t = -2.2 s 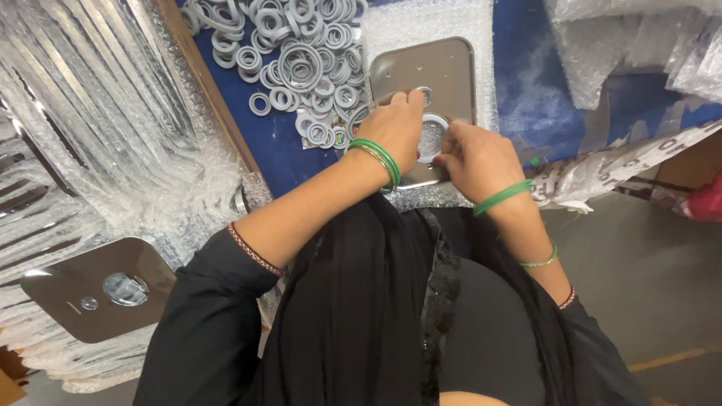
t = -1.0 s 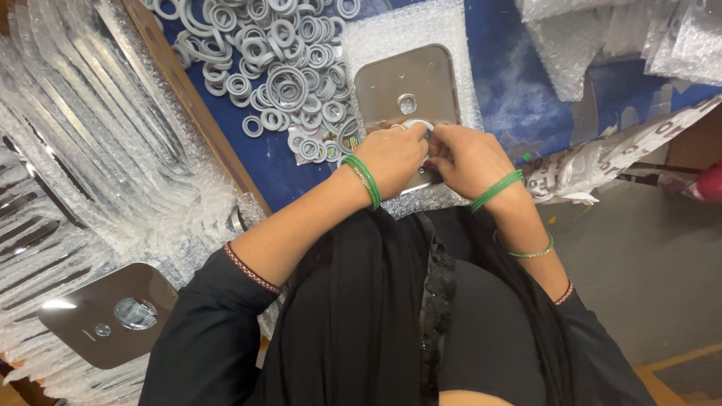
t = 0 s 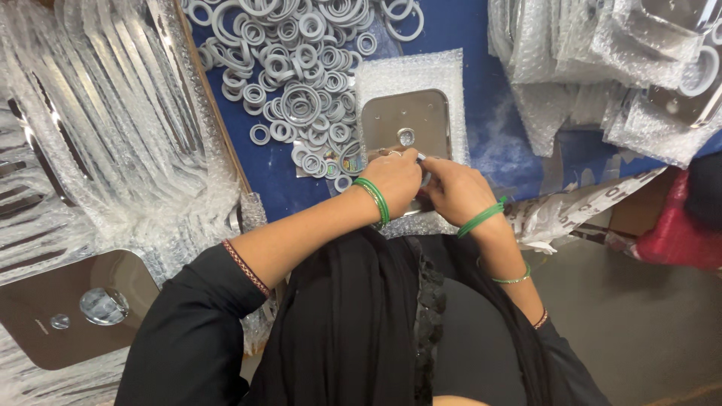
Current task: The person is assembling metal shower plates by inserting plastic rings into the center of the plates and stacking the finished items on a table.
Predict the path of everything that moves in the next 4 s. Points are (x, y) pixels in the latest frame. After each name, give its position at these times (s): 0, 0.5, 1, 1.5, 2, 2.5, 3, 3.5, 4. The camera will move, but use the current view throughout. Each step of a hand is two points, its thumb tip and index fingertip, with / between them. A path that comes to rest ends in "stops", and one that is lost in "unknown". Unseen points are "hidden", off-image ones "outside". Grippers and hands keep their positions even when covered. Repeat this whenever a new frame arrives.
left hand: (403, 193)/(407, 179) (412, 186)/(410, 179) (404, 192)/(405, 176) (392, 180)/(408, 147) (392, 176)/(402, 170) (403, 172)/(411, 136) (405, 153)/(423, 119) (405, 136)/(403, 127) (402, 113)/(394, 105)
right hand: (430, 179)/(422, 164) (428, 186)/(425, 180) (419, 196)/(425, 178) (410, 193)/(414, 182) (412, 188)/(417, 175) (418, 175)/(432, 162) (406, 68)/(409, 59) (360, 29)/(364, 15) (431, 53)/(439, 46)

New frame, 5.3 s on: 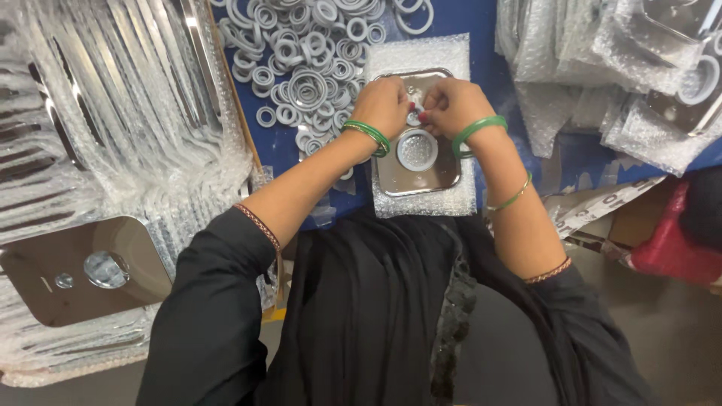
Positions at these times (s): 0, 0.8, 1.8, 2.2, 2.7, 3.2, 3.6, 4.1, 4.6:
chrome shower plate on bubble wrap: (416, 133) (427, 136) (620, 105) (701, 74) (695, 78) stops
large grey plastic ring: (416, 150) (426, 151) (602, 146) (688, 92) (696, 86) stops
small grey plastic ring: (414, 116) (422, 115) (591, 98) (709, 56) outside stops
small grey plastic ring: hidden hidden hidden hidden hidden (353, 25) (432, 63) (420, 118) (415, 121)
left hand: (408, 101)/(400, 99) (397, 83)/(386, 54) (411, 72)/(400, 62) (424, 87)/(413, 79) (425, 124)/(414, 114) (407, 128)/(412, 117) (403, 104)/(405, 96) (412, 119)/(407, 113) (407, 118)/(397, 121)
right hand: (426, 115)/(429, 111) (468, 126)/(483, 110) (674, 112)/(715, 42) outside (592, 6)/outside (357, 31)/(371, 19) (426, 69)/(428, 55) (430, 116)/(434, 107) (418, 115)/(428, 110)

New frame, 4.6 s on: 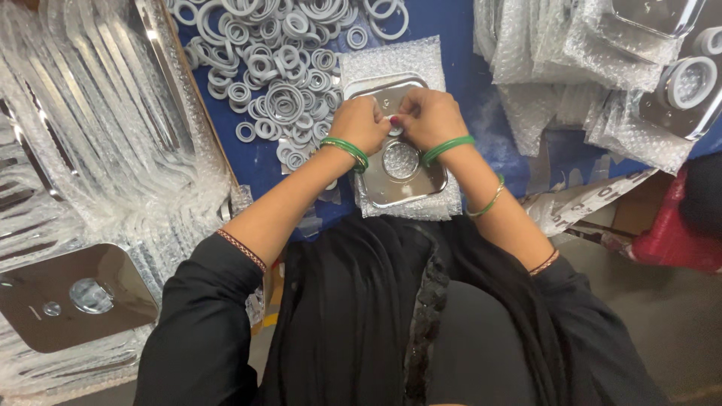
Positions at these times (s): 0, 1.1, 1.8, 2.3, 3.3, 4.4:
large grey plastic ring: hidden (334, 70) (405, 153) stops
left hand: (385, 121)/(375, 125) (381, 123)/(386, 113) (396, 110)/(387, 130) (393, 144)/(382, 138) (390, 155)/(381, 141) (383, 153)/(383, 145)
right hand: (395, 119)/(405, 113) (329, 83)/(329, 69) (414, 146)/(412, 132) (416, 147)/(418, 139) (418, 162)/(420, 139) (419, 161)/(428, 152)

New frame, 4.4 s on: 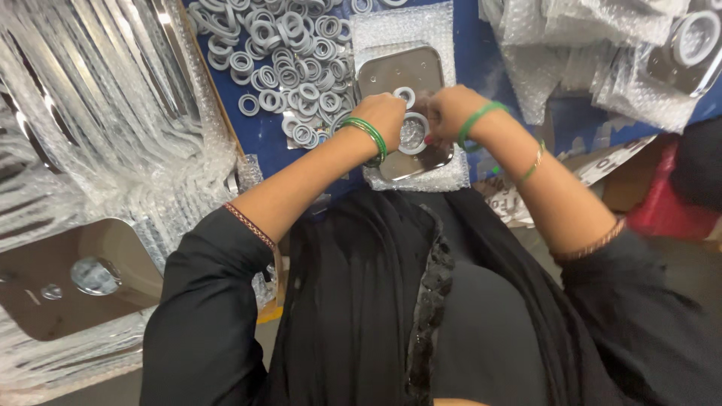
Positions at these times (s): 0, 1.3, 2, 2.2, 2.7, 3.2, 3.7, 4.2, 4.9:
chrome shower plate on bubble wrap: (688, 45) (688, 45) (688, 45) (688, 45) (710, 23) (691, 26) (693, 30) (689, 23) outside
chrome shower plate on bubble wrap: (406, 114) (421, 112) (428, 120) (430, 119) (433, 117) (436, 111) stops
large grey plastic ring: (695, 39) (695, 39) (695, 39) (695, 39) (685, 48) (665, 53) (670, 50) (674, 44) (680, 17)
small grey plastic ring: (404, 98) (422, 94) (428, 103) (427, 102) (429, 101) (432, 95) (432, 100) (431, 92) (431, 91)
large grey plastic ring: (412, 133) (421, 132) (435, 137) (437, 136) (439, 134) (444, 127) (445, 131) (442, 126) (442, 125)
left hand: (393, 131)/(392, 123) (384, 56)/(359, 4) (384, 60)/(370, 63) (381, 67)/(366, 62) (384, 67)/(369, 64) (387, 64)/(371, 62) (386, 68)/(369, 66) (391, 66)/(369, 58) (393, 72)/(369, 58)
right hand: (430, 139)/(439, 130) (461, 110)/(474, 95) (478, 95)/(483, 75) (641, 68)/(644, 59) (676, 70)/(702, 25) (640, 70)/(670, 27) (644, 66)/(691, 27) (700, 123)/(701, 123) outside

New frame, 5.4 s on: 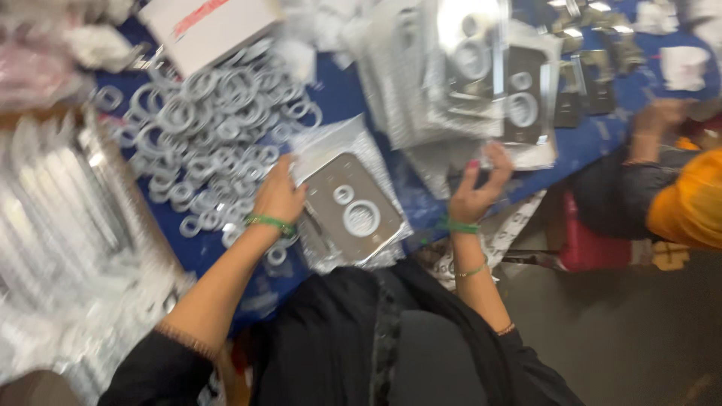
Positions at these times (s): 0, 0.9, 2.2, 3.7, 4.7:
chrome shower plate on bubble wrap: (352, 208) (345, 199) (557, 86) (509, 114) (509, 114)
small grey plastic ring: (343, 194) (340, 183) (562, 70) (502, 99) (502, 99)
large grey plastic ring: (361, 218) (353, 209) (554, 102) (510, 126) (510, 126)
small grey plastic ring: hidden hidden hidden (284, 156) (332, 187)
left hand: (305, 186)/(290, 160) (305, 175)/(290, 166) (330, 188)/(331, 160) (337, 218)/(334, 207) (326, 203)/(326, 193)
right hand: (473, 165)/(487, 151) (376, 181)/(378, 179) (579, 74)/(581, 50) (284, 162)/(275, 151) (339, 200)/(328, 181)

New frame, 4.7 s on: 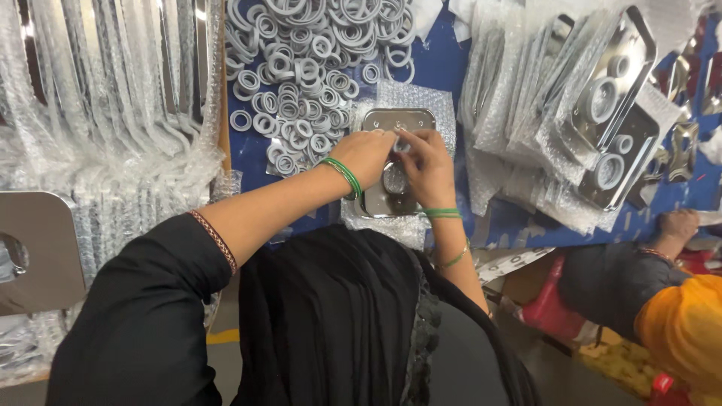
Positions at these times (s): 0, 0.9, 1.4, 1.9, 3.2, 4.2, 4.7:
large grey plastic ring: hidden hidden hidden hidden (357, 13) (379, 83) (409, 126)
left hand: (384, 154)/(387, 145) (380, 177)/(378, 170) (378, 174)/(377, 165) (376, 174)/(386, 147) (381, 171)/(383, 161) (375, 168)/(380, 164) (377, 144)/(377, 144)
right hand: (400, 157)/(401, 134) (399, 142)/(408, 144) (398, 150)/(407, 149) (402, 145)/(409, 150) (365, 43)/(362, 26) (384, 92)/(399, 69) (432, 125)/(431, 118)

